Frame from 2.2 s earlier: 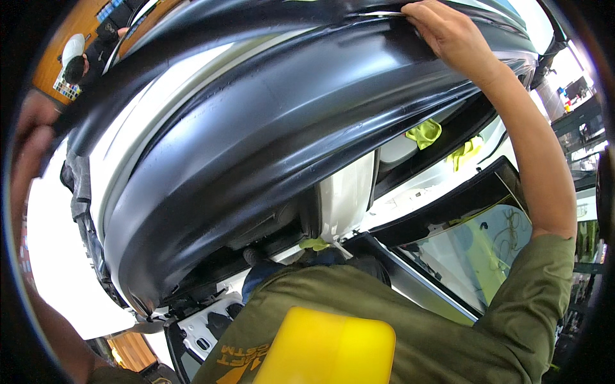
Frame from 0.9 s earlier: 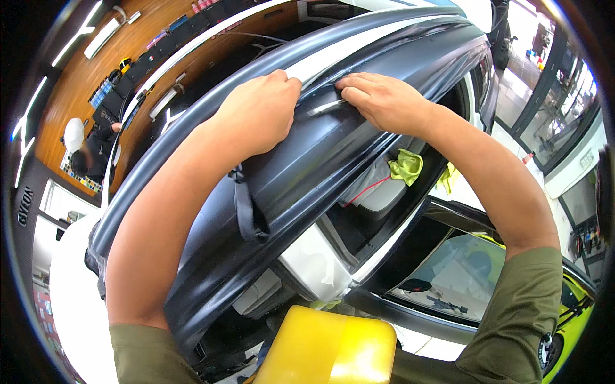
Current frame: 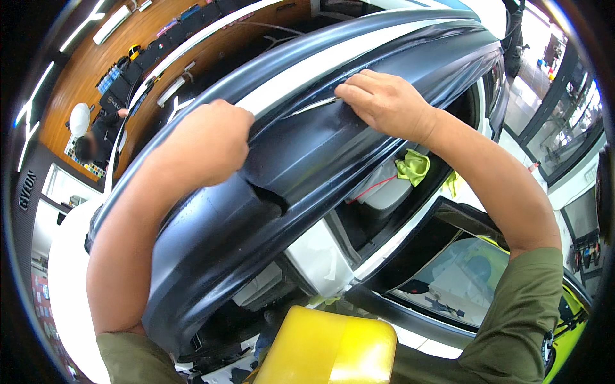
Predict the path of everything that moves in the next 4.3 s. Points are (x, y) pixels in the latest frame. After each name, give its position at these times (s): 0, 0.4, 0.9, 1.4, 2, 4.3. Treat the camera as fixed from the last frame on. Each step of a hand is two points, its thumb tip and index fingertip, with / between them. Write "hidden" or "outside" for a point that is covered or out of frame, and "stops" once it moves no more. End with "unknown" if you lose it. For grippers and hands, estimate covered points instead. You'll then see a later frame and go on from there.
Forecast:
slim metal utility knife: (319, 104) (288, 118) (287, 112) (294, 104) (326, 82) (413, 38)
narrow strip of dark vinyl: (258, 184) (231, 139) (229, 138) (227, 132) (225, 116) hidden
left hand: (235, 135)/(231, 131) (224, 130)/(214, 129) (223, 125)/(212, 124) (220, 125)/(209, 127) (211, 109)/(207, 109) unknown
right hand: (354, 105)/(343, 93) (317, 116)/(308, 107) (313, 110)/(309, 104) (328, 109)/(325, 102) (352, 87)/(358, 84) (433, 41)/(429, 33)

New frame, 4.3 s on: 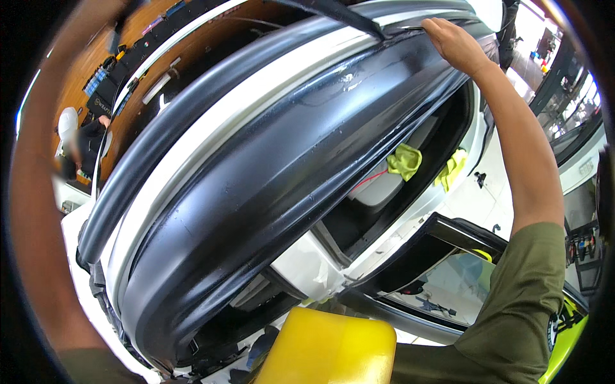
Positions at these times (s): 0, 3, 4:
slim metal utility knife: (411, 29) (111, 310) (109, 310)
yellow squeegee: (328, 350) (389, 101) (321, 139)
right hand: (434, 33)/(429, 24) (340, 89)/(315, 89) (221, 184)/(203, 184)

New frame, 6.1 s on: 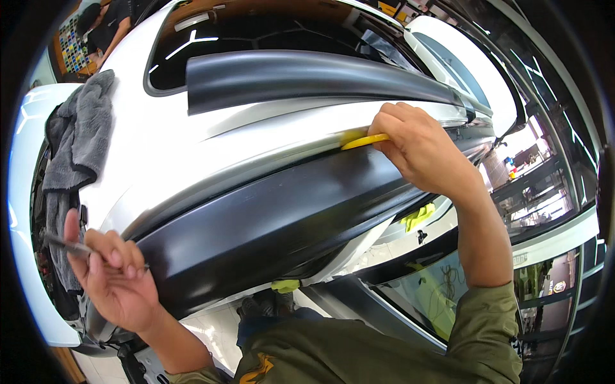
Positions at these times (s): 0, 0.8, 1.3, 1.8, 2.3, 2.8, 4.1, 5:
slim metal utility knife: (82, 251) hidden hidden hidden (59, 305) (89, 311) (92, 283) (116, 284)
yellow squeegee: (368, 141) (476, 149) (437, 163) (455, 143) (296, 333) (286, 342) stops
gray microfiber towel: (77, 149) (77, 149) (77, 149) (77, 149) (77, 149) (80, 168) (260, 202) (250, 214)
left hand: (93, 257)/(74, 206) (79, 279)/(54, 240) unknown
right hand: (380, 143)/(382, 135) (461, 138)/(458, 126) (446, 141)/(443, 129) (459, 133)/(459, 123) outside (96, 126)/(99, 102) (316, 183)/(326, 164) (230, 250)/(228, 226)

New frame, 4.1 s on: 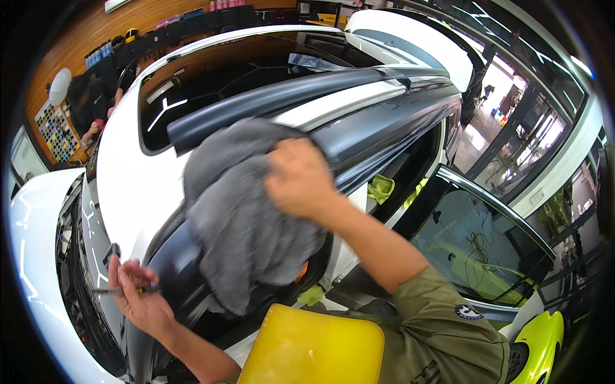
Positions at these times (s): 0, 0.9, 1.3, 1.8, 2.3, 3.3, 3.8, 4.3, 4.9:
slim metal utility knife: (127, 290) (147, 292) (171, 319) (181, 314) (178, 330) hidden hidden hidden (137, 278)
yellow squeegee: (313, 348) (313, 348) (313, 348) (313, 348) (313, 348) (397, 143) (384, 169) (414, 107) (390, 122)
gray microfiber towel: (252, 213) (247, 228) (290, 199) (428, 111) (230, 50) (235, 70) stops
left hand: (118, 275)/(112, 254) (146, 280)/(142, 261) (173, 307)/(170, 291) (186, 310)/(184, 288) (156, 322)/(152, 291) unknown
right hand: (275, 177)/(278, 162) (225, 239)/(221, 223) (321, 158)/(320, 141) (456, 27)/(442, 25) (265, 65)/(254, 66) (378, 114)/(368, 106) (356, 126)/(346, 115) (370, 105)/(356, 92) (374, 114)/(367, 106)

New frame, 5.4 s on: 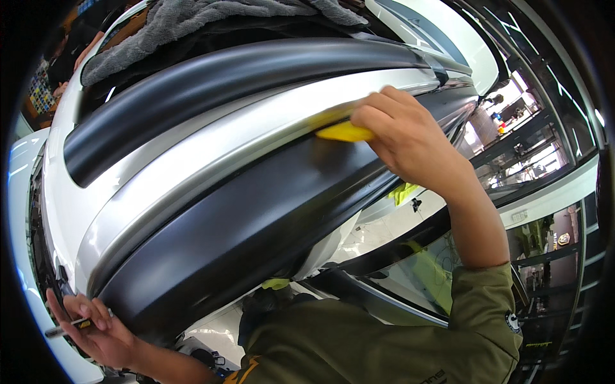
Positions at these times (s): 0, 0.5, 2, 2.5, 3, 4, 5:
slim metal utility knife: (73, 326) (97, 345) hidden hidden hidden (139, 274) (123, 344)
yellow squeegee: (348, 132) (306, 9) hidden (264, 33) stops
red squeegee: hidden hidden hidden (350, 311) (392, 152) (315, 122) (158, 208)
left hand: (66, 322)/(51, 284) (120, 345)/(86, 303) (206, 329)/(209, 325) (258, 336)/(257, 323) (251, 282)/(251, 267) (114, 245)/(110, 234) (112, 337)/(99, 320)
right hand: (372, 130)/(370, 119) outside (330, 330)/(329, 331) (359, 320)/(358, 313) (398, 182)/(395, 166) (365, 126)/(357, 123) (146, 250)/(138, 240)

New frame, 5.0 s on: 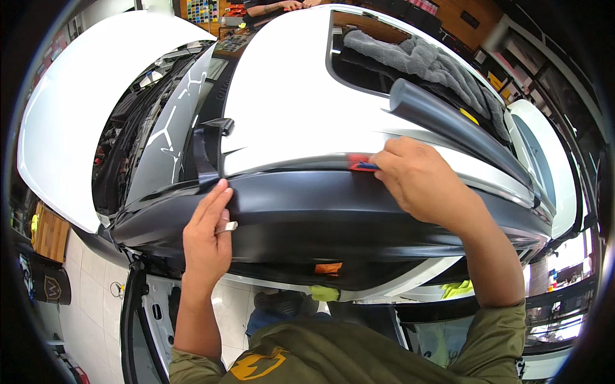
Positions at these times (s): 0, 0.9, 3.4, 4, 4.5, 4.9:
slim metal utility knife: (229, 227) (153, 259) hidden (147, 153) (122, 205) (127, 215)
red squeegee: (364, 166) (309, 103) (296, 85) stops
large dark vinyl wrap sheet: (317, 216) (317, 216) (274, 262) (253, 291) (223, 334) (229, 307)
left hand: (222, 213)/(229, 190) (155, 258)/(164, 244) (118, 219)/(121, 212) (110, 223)/(113, 220) (106, 243)/(108, 233) (108, 233)/(110, 226)
right hand: (385, 180)/(383, 170) (314, 82)/(315, 61) (456, 108)/(467, 105) (138, 165)/(151, 171) (115, 212)/(122, 204) (126, 219)/(127, 207)

